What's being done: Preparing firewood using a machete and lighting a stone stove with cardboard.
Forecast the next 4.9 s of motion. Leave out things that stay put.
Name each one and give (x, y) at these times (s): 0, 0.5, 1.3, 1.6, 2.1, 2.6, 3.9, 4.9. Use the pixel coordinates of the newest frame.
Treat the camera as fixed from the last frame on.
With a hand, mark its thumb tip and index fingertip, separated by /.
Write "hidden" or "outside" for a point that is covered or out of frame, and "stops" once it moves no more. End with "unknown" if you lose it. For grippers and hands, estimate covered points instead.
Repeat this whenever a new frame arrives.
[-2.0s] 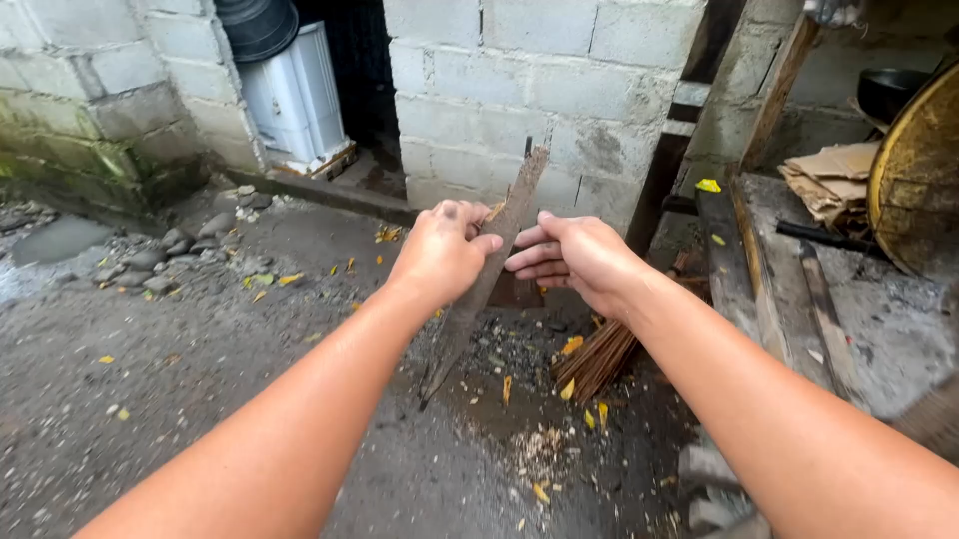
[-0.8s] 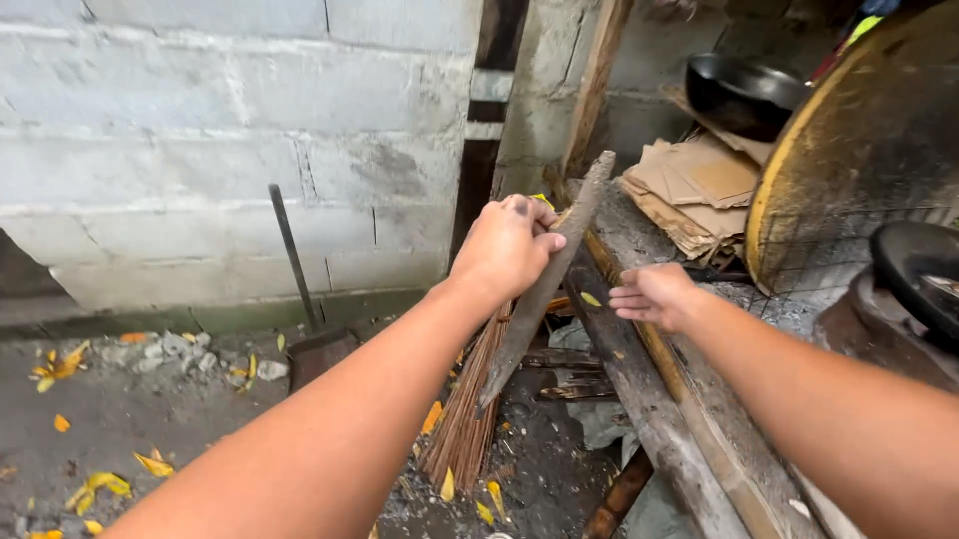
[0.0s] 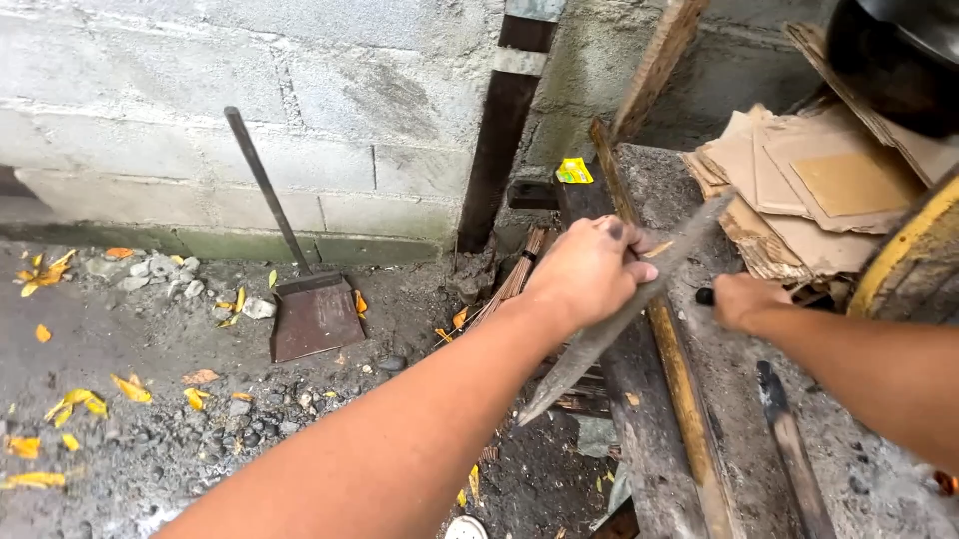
flat grey wooden stick: (626, 308) (565, 315) outside outside hidden hidden hidden outside
black-handled machete: (802, 299) (794, 298) outside hidden hidden hidden hidden hidden
left hand: (653, 272)/(642, 253) (580, 276)/(574, 255) outside/(278, 538) outside unknown
right hand: (708, 310)/(731, 315) (660, 271)/(676, 272) unknown

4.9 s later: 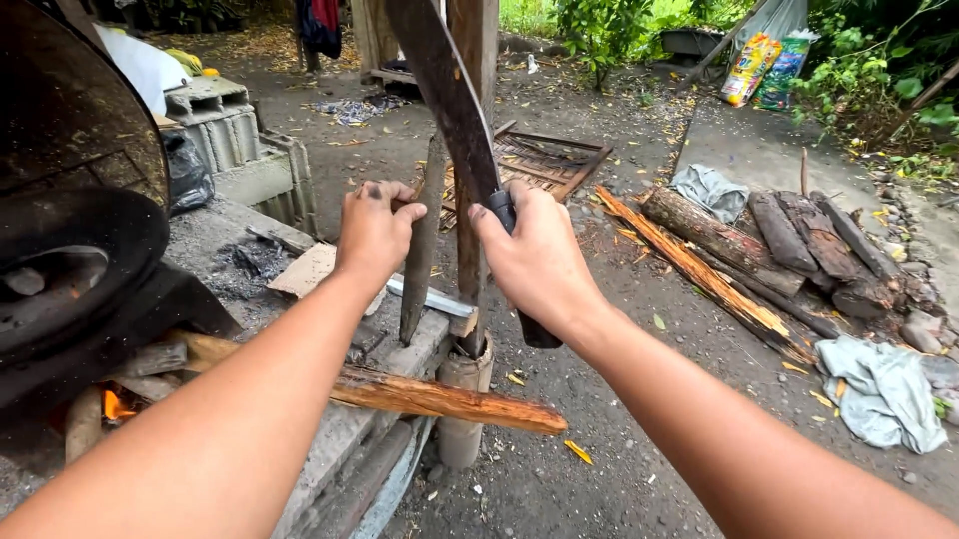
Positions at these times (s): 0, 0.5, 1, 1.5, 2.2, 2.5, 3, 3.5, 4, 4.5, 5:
flat grey wooden stick: (423, 240) (422, 246) (422, 238) (426, 246) (428, 248) (428, 242) (423, 259) (419, 239) (408, 246) (406, 238) (397, 160)
black-handled machete: (472, 150) (460, 180) (468, 133) (471, 173) (473, 158) (471, 112) (465, 184) (440, 179) (432, 186) (433, 182) (450, 84)
left hand: (419, 206)/(407, 195) (422, 207)/(410, 198) (417, 213)/(405, 206) (422, 214)/(411, 208) (425, 214)/(414, 208) (423, 217)/(413, 210) (425, 220)/(415, 214) (415, 216)/(402, 211) (349, 225)/(357, 208) (332, 235)/(343, 225) (309, 243)/(322, 234)
right hand: (475, 206)/(496, 226) (467, 216)/(484, 233) (472, 185)/(490, 195) (480, 220)/(495, 232) (483, 205)/(502, 222) (487, 192)/(502, 203) (471, 223)/(487, 246) (452, 225)/(463, 236) (450, 218)/(461, 229) (452, 222)/(472, 224) (454, 122)/(491, 148)

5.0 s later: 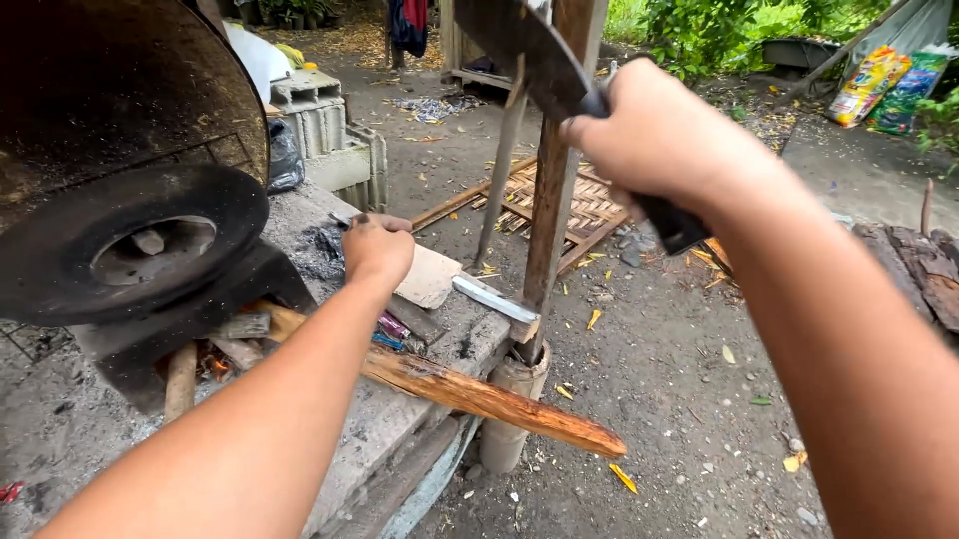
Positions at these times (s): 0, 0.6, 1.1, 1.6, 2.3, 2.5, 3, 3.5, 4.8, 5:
flat grey wooden stick: (502, 165) (488, 230) (498, 199) (508, 294) (504, 218) (523, 141) (523, 154) (524, 178) (489, 229) (475, 233)
black-handled machete: (566, 93) (516, 179) (535, 135) (530, 265) (536, 182) (573, 108) (558, 120) (550, 161) (509, 251) (501, 267)
left hand: (393, 235)/(405, 227) (404, 232)/(416, 223) (422, 234)/(438, 223) (416, 236)/(427, 229) (422, 222)/(435, 216) (424, 221)/(435, 216) (425, 244)/(436, 234) (414, 248)/(426, 237) (465, 214)/(449, 213) (482, 201)/(435, 191)
right hand: (566, 132)/(599, 160) (525, 218)/(547, 232) (538, 187)/(552, 203) (542, 300)/(549, 307) (541, 227)/(548, 242) (569, 152)/(584, 175) (564, 168)/(579, 182) (558, 198)/(573, 213) (521, 277)/(538, 278) (509, 289)/(529, 291)

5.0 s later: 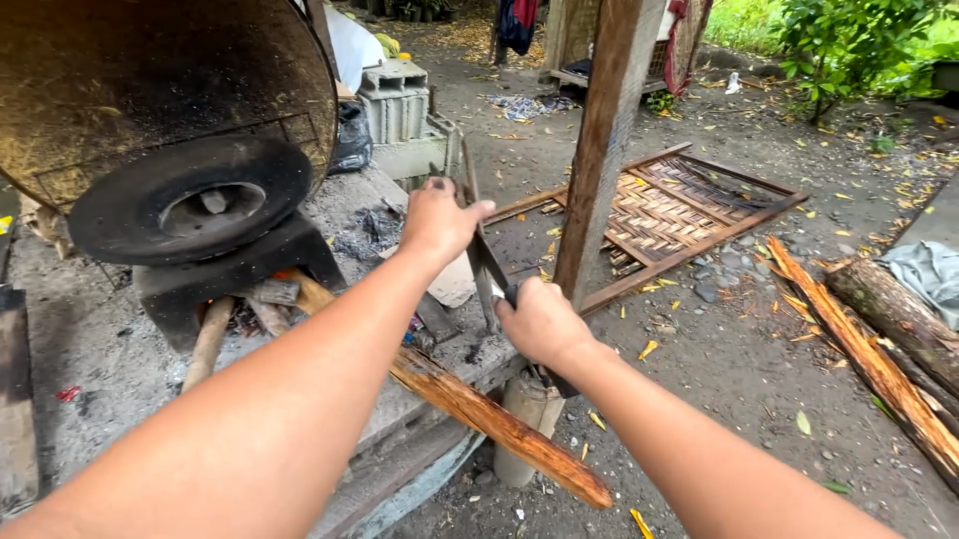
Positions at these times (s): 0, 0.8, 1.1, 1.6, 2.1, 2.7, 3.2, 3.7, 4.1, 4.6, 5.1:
flat grey wooden stick: (478, 240) (485, 236) (489, 220) (514, 231) (512, 231) (498, 232) (474, 237) (369, 207) (216, 291) (261, 316) (279, 353)
black-handled machete: (498, 279) (510, 277) (514, 267) (527, 274) (520, 292) (518, 327) (515, 353) (505, 312) (461, 304) (434, 288) (434, 288)
thin split wooden strip: hidden hidden hidden (504, 249) (501, 252) (485, 254) (470, 278) (386, 251) (207, 311) (246, 330) (264, 362)
left hand: (492, 209)/(450, 192) (487, 201)/(464, 187) (492, 177)/(456, 158) (409, 154)/(401, 176) (426, 191)/(423, 209) (443, 221)/(436, 216) (502, 241)/(461, 222) (352, 194)/(359, 182) (131, 259)/(152, 254) (178, 274)/(200, 268) (233, 313)/(233, 305)
right hand: (500, 302)/(525, 308) (504, 310)/(524, 323) (508, 287)/(532, 319) (527, 303)/(544, 331) (522, 320)/(546, 346) (507, 355)/(523, 365) (511, 376)/(531, 397) (505, 345)/(524, 367) (460, 324)/(490, 320) (376, 266)/(388, 275) (287, 393)/(308, 402)

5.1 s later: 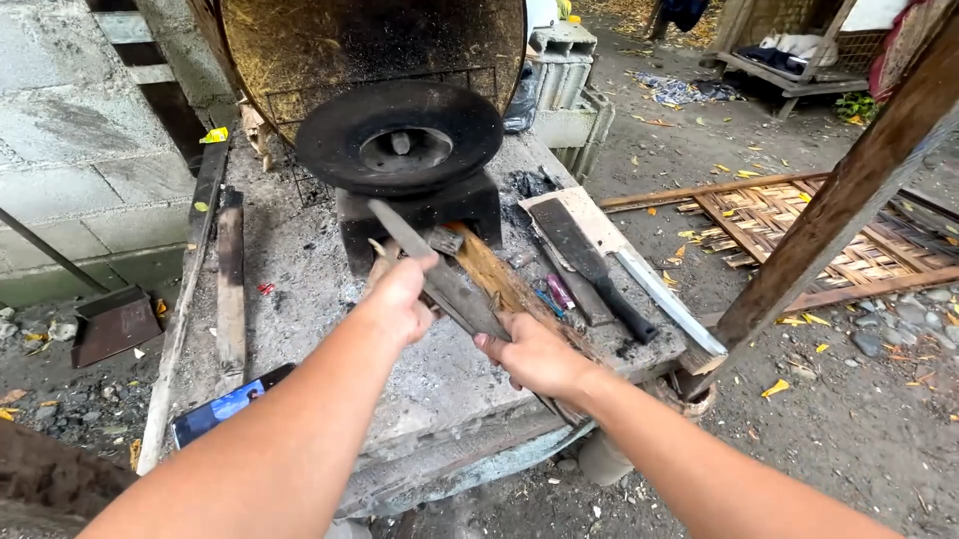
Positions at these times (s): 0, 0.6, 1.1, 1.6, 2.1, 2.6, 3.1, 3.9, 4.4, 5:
flat grey wooden stick: (465, 299) (486, 331) (434, 291) (410, 258) (456, 313) (518, 400) (528, 396) (495, 389) stops
thin split wooden strip: (442, 302) (393, 365) (350, 344) (314, 338) (345, 325) (445, 338) (449, 369) (459, 371) (467, 369) (481, 384)
left hand: (427, 250)/(425, 242) (409, 317)/(417, 319) (374, 294)/(387, 299) (344, 291)/(357, 301) (395, 288)/(383, 305) (480, 353)/(451, 338) (498, 378)/(463, 371) (501, 389)/(469, 392) (503, 389)/(472, 389) (484, 374)/(462, 356)
right hand: (474, 340)/(487, 354) (507, 350)/(496, 367) (444, 300)/(437, 305) (415, 251)/(405, 255) (473, 334)/(465, 344) (546, 407)/(574, 432) (550, 404)/(578, 427) (528, 410)/(562, 435) (529, 405)/(565, 428) (567, 403)/(606, 426)

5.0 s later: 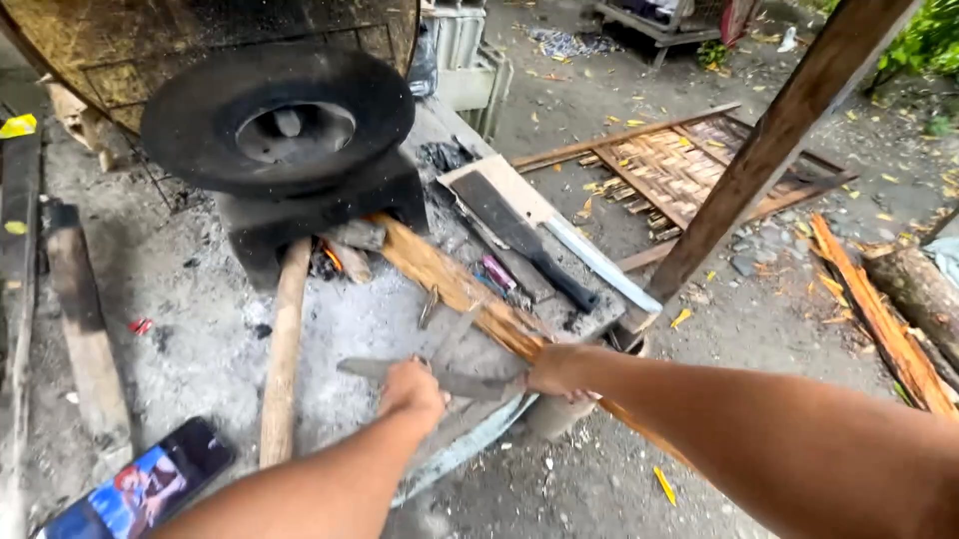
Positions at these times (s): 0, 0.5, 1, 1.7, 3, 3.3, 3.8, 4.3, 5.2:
flat grey wooden stick: (442, 380) (441, 387) (436, 400) (436, 400) hidden hidden hidden hidden hidden
thin split wooden strip: (427, 382) (410, 371) (395, 362) (338, 365) (360, 359) (355, 366) (353, 363) (386, 368) (433, 371)
left hand: (429, 371)/(401, 356) (435, 363)/(421, 359) (404, 339)/(417, 323) (259, 290)/(308, 319) (317, 313)/(332, 321) (309, 317)/(328, 325) (311, 317)/(333, 331) (347, 322)/(362, 337) (392, 326)/(405, 341)
right hand: (520, 384)/(560, 397) (508, 393)/(501, 398) (482, 311)/(492, 295) (393, 413)/(433, 411) (393, 394)/(418, 395) (381, 396)/(409, 395) (378, 394)/(408, 394) (413, 400)/(439, 399) (469, 412)/(498, 410)

